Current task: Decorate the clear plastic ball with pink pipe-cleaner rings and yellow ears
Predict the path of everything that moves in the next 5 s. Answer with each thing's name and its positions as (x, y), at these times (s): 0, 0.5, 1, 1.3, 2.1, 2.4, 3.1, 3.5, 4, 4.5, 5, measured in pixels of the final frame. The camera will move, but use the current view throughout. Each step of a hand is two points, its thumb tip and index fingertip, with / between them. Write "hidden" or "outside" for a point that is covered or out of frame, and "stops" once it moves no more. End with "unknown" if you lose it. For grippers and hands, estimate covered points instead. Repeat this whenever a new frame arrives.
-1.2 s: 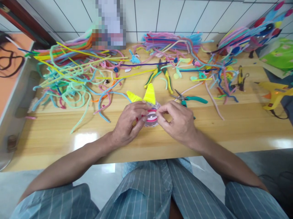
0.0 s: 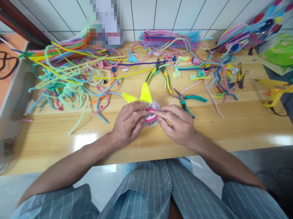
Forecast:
teal-handled needle-nose pliers: (184, 99) (184, 99) (184, 99) (184, 99) (184, 99) (184, 99) (184, 99) (184, 99) (184, 99) (185, 99) (186, 108)
left hand: (143, 118)/(151, 114) (144, 117)/(149, 113) (145, 119)/(147, 111) (143, 120)/(145, 114) (139, 113)/(142, 113) (140, 114)/(142, 113) (141, 117)/(152, 114) (141, 117)/(152, 115) stops
right hand: (161, 116)/(153, 114) (160, 117)/(153, 114) (158, 118)/(152, 113) (158, 118)/(152, 113) (157, 119)/(150, 115) (157, 119)/(150, 114) (158, 119)/(151, 115) (158, 117)/(154, 114) (156, 113)/(156, 111) (183, 109)/(188, 96) (186, 117)/(185, 105)

